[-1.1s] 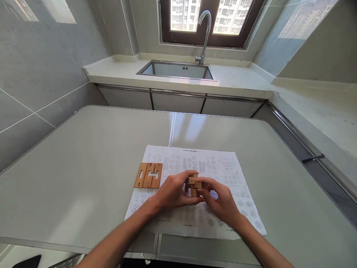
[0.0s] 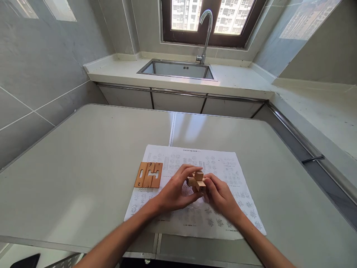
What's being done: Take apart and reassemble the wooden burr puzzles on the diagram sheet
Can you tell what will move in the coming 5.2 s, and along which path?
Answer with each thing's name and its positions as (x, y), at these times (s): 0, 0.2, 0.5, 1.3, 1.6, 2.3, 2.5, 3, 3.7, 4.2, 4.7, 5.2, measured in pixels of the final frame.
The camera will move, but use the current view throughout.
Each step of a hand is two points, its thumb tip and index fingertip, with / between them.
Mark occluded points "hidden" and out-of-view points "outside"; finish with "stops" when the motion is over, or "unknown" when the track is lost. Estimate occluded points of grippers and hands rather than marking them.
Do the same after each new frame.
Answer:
small assembled wooden burr puzzle: (197, 182) (203, 172) (215, 163) (225, 161) stops
wooden puzzle plank with closed slot: (141, 174) (141, 174) (141, 174) (141, 174) (141, 174) (141, 172) (142, 172) (144, 173) (181, 177) (178, 176) (172, 170) (173, 165)
notched wooden puzzle plank: (148, 175) (148, 175) (148, 175) (148, 175) (148, 175) (148, 174) (149, 174) (150, 174) (186, 178) stops
notched wooden puzzle plank: (157, 175) (157, 175) (157, 175) (157, 175) (157, 175) (157, 179) (158, 179) (162, 180) (199, 181) (199, 179) (199, 178) (202, 180)
left hand: (201, 194)/(203, 170) (197, 187)/(196, 164) (194, 184)/(195, 169) (193, 189)/(199, 188) (180, 183)/(185, 180) (156, 189)/(155, 163) (157, 188)/(155, 162) (160, 188)/(158, 164) (195, 193)/(197, 167) (183, 195)/(186, 166) (171, 179)/(183, 161) (173, 167)/(172, 164)
right hand: (206, 178)/(202, 188) (213, 171)/(209, 179) (222, 164)/(221, 167) (229, 162)/(235, 165) (233, 162)/(238, 165) (210, 179)/(207, 179) (210, 178)/(207, 178) (209, 178)/(207, 178) (207, 177)/(204, 177) (197, 188)/(196, 181) (196, 190)/(195, 181) (196, 188)/(201, 182)

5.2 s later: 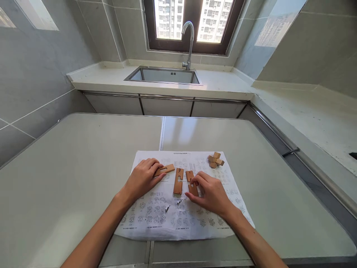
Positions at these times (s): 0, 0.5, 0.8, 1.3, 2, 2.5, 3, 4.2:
wooden puzzle plank with closed slot: (165, 170) (164, 165) (164, 164) (156, 160) (163, 161) (165, 161) (160, 158) (153, 156)
notched wooden puzzle plank: (192, 183) (190, 179) (186, 175) (162, 170) (165, 168) (166, 168) (162, 166) (173, 161)
left hand: (164, 172)/(163, 170) (161, 168)/(163, 167) (162, 166)/(164, 172) (158, 162)/(163, 160) (162, 169)/(166, 159) (161, 171)/(168, 158) (157, 167)/(162, 156) (153, 162)/(157, 156)
right hand: (188, 192)/(192, 185) (195, 181)/(199, 180) (192, 175)/(198, 181) (171, 168)/(173, 174) (172, 170)/(174, 177) (173, 170)/(174, 177) (174, 167)/(174, 177) (182, 163)/(184, 171)

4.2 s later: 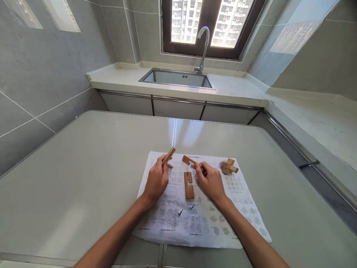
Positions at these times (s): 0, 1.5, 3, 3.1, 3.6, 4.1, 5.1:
wooden puzzle plank with closed slot: (168, 156) (172, 159) (172, 158) (174, 158) stops
notched wooden puzzle plank: (189, 185) (184, 189) (185, 168) stops
left hand: (168, 162)/(171, 157) (171, 167)/(175, 160) (172, 164)/(175, 159) (173, 165)/(175, 159) (175, 168)/(178, 156) stops
right hand: (197, 165)/(197, 173) (193, 181)/(183, 180) (189, 173)/(190, 177) stops

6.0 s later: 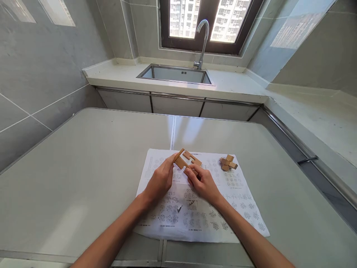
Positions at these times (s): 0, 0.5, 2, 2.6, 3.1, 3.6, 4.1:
wooden puzzle plank with closed slot: (177, 156) (179, 157) (181, 157) (182, 157) (184, 157) (188, 159) (184, 158)
left hand: (173, 166)/(180, 153) (174, 168)/(182, 154) (177, 170)/(183, 155) (178, 170)/(184, 155) (177, 170)/(185, 156) (182, 173)/(189, 158) (180, 169)/(185, 155)

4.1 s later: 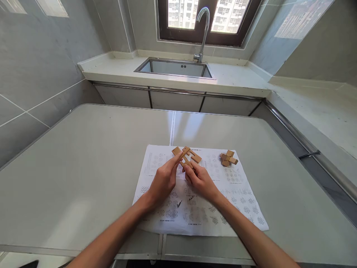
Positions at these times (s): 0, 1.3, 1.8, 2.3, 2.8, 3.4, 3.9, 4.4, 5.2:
wooden puzzle plank with closed slot: (183, 154) (181, 155) (183, 155) (182, 155) (184, 156) (185, 174) (175, 164) (170, 162) (171, 161)
notched wooden puzzle plank: (182, 159) (183, 159) (181, 159) (181, 159) (185, 156) (184, 171) (178, 168) (174, 168) (174, 168)
left hand: (178, 166)/(184, 151) (179, 165)/(179, 148) (178, 165)/(185, 152) (178, 166)/(184, 154) (179, 166)/(176, 151) (173, 166)/(190, 164) (171, 156)/(176, 170) (169, 152)/(174, 167) (169, 152)/(174, 166)
right hand: (184, 165)/(185, 174) (184, 166)/(186, 176) (183, 167)/(186, 177) (183, 167)/(187, 178) (191, 162)/(193, 174) (195, 173)/(203, 184) (187, 169)/(194, 183) (193, 165)/(191, 156) (193, 163)/(191, 163)

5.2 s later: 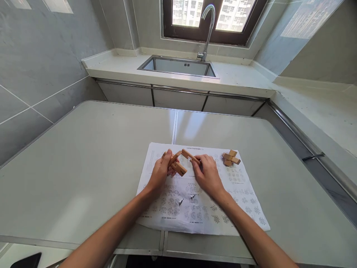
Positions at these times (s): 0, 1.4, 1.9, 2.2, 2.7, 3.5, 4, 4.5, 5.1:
wooden puzzle plank with closed slot: (174, 159) (179, 167) (179, 171) (179, 173) (181, 168) (180, 167) (179, 167) (181, 166) (179, 169)
notched wooden puzzle plank: (177, 166) (183, 177) (183, 182) (185, 187) (184, 181) (182, 176) (179, 178) stops
notched wooden puzzle plank: (191, 156) (191, 166) (192, 175) (190, 176) (182, 171) (181, 167) (181, 170) (183, 170) (190, 167)
left hand: (172, 150)/(177, 164) (184, 159)/(180, 174) (189, 165)/(185, 177) (189, 167)/(183, 178) (179, 155)/(181, 170) (181, 158)/(182, 167) (178, 156)/(184, 164) (179, 155)/(183, 166) (178, 155)/(177, 168)
right hand: (195, 162)/(193, 162) (196, 162)/(191, 163) (194, 170)/(193, 169) (193, 172)/(190, 172) (190, 167)/(186, 166) (190, 165)/(188, 164) (189, 167)/(187, 167) (191, 167)/(189, 170) (197, 163)/(200, 171)

